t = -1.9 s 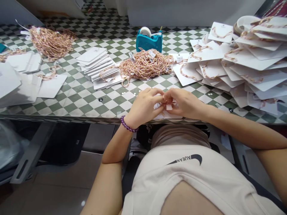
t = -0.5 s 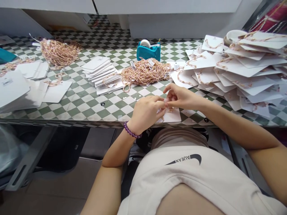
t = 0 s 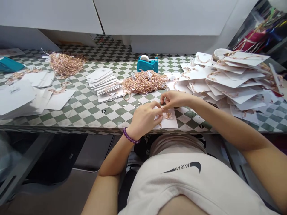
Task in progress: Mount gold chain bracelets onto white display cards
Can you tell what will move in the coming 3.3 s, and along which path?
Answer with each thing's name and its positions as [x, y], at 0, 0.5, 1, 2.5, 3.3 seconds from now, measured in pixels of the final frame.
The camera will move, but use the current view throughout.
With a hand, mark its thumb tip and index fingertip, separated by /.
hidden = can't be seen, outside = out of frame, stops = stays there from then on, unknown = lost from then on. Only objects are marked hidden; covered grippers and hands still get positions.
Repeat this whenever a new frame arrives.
white display card with gold chain attached: [167, 119] [166, 119] [161, 119] [245, 56] [245, 56]
white display card: [98, 74] [98, 74] [98, 74] [98, 74] [107, 62]
left hand: [163, 114]/[163, 114] [162, 115]/[161, 116] [161, 113]/[161, 109] [148, 100]/[153, 102] [147, 105]/[149, 102]
right hand: [162, 112]/[163, 105] [164, 103]/[163, 105] [164, 116]/[163, 114] [129, 83]/[126, 80] [107, 58]/[111, 66]

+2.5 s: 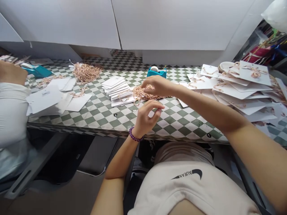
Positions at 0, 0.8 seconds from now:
white display card: [113, 81] [124, 73]
right hand: [140, 90]/[137, 87] [125, 69]/[127, 75]

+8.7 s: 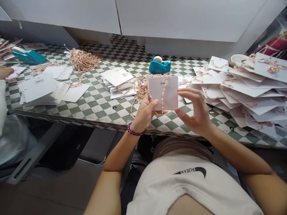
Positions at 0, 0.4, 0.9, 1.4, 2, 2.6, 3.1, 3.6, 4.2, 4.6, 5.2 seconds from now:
white display card: [163, 93] [179, 105] [180, 103] [179, 107] [178, 106] [177, 108] [176, 110] [177, 110] [176, 115] stops
gold chain bracelet: [163, 94] [178, 117] [178, 114] [177, 119] [176, 119] [175, 119] [175, 120] [174, 118] [172, 122] stops
left hand: [160, 99]/[158, 92] [172, 109]/[173, 99] [159, 99]/[164, 90] [164, 102]/[166, 90] [164, 95]/[160, 96] [161, 97]/[158, 100] unknown
right hand: [173, 111]/[171, 99] [180, 105]/[182, 95] [189, 101]/[188, 95] [186, 104]/[182, 98] [186, 106]/[182, 96] [185, 108]/[181, 99] [186, 111]/[182, 102] [184, 114]/[181, 108] [182, 117]/[182, 116] [183, 120]/[185, 121] [183, 119]/[184, 120]

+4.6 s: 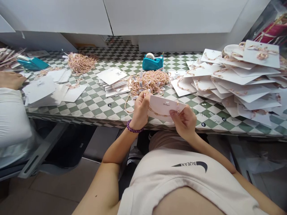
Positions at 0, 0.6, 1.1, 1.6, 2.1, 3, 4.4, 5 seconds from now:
white display card: [165, 109] [165, 109] [166, 107] [170, 106] [169, 107] [170, 108] [167, 101] [167, 103]
gold chain bracelet: [162, 115] [163, 114] [163, 113] [167, 113] [166, 113] [167, 115] [168, 106] [169, 107]
left hand: [155, 92]/[147, 100] [150, 91]/[144, 94] [150, 93]/[145, 92] [156, 95]/[151, 95] [156, 95]/[153, 98] [160, 100]/[154, 104] [157, 98]/[163, 94] [163, 102]/[163, 92]
right hand: [172, 112]/[173, 112] [171, 111]/[172, 112] [172, 110]/[173, 111] [177, 109]/[177, 107] [177, 110]/[178, 111] [178, 111]/[177, 108] [187, 97]/[183, 99] [188, 99]/[185, 93]

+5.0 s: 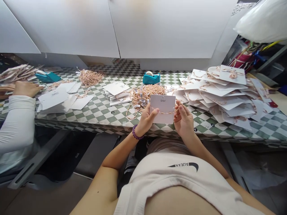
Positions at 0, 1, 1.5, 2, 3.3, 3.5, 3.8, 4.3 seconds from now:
left hand: [159, 108]/[160, 101] [159, 110]/[160, 103] [160, 112]/[159, 105] stops
right hand: [179, 106]/[177, 102] [176, 106]/[174, 110] [175, 103]/[174, 109] [176, 102]/[170, 107] [178, 105]/[169, 104] [177, 106]/[171, 105] [178, 106]/[175, 108] [176, 108]/[176, 111]

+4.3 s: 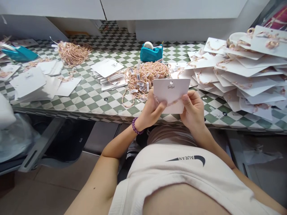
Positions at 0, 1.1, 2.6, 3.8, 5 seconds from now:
white display card: [171, 96] [163, 125] [147, 103] [163, 104] [167, 103]
gold chain bracelet: [172, 103] [156, 125] [178, 108] [168, 110] [177, 102]
left hand: [166, 101]/[163, 91] [165, 173]/[165, 86] [134, 97]/[159, 83] [164, 100]/[165, 100] [168, 102]/[160, 89]
right hand: [185, 96]/[183, 98] [164, 131]/[168, 100] [192, 114]/[195, 104] [169, 101]/[160, 101] [179, 101]/[173, 97]

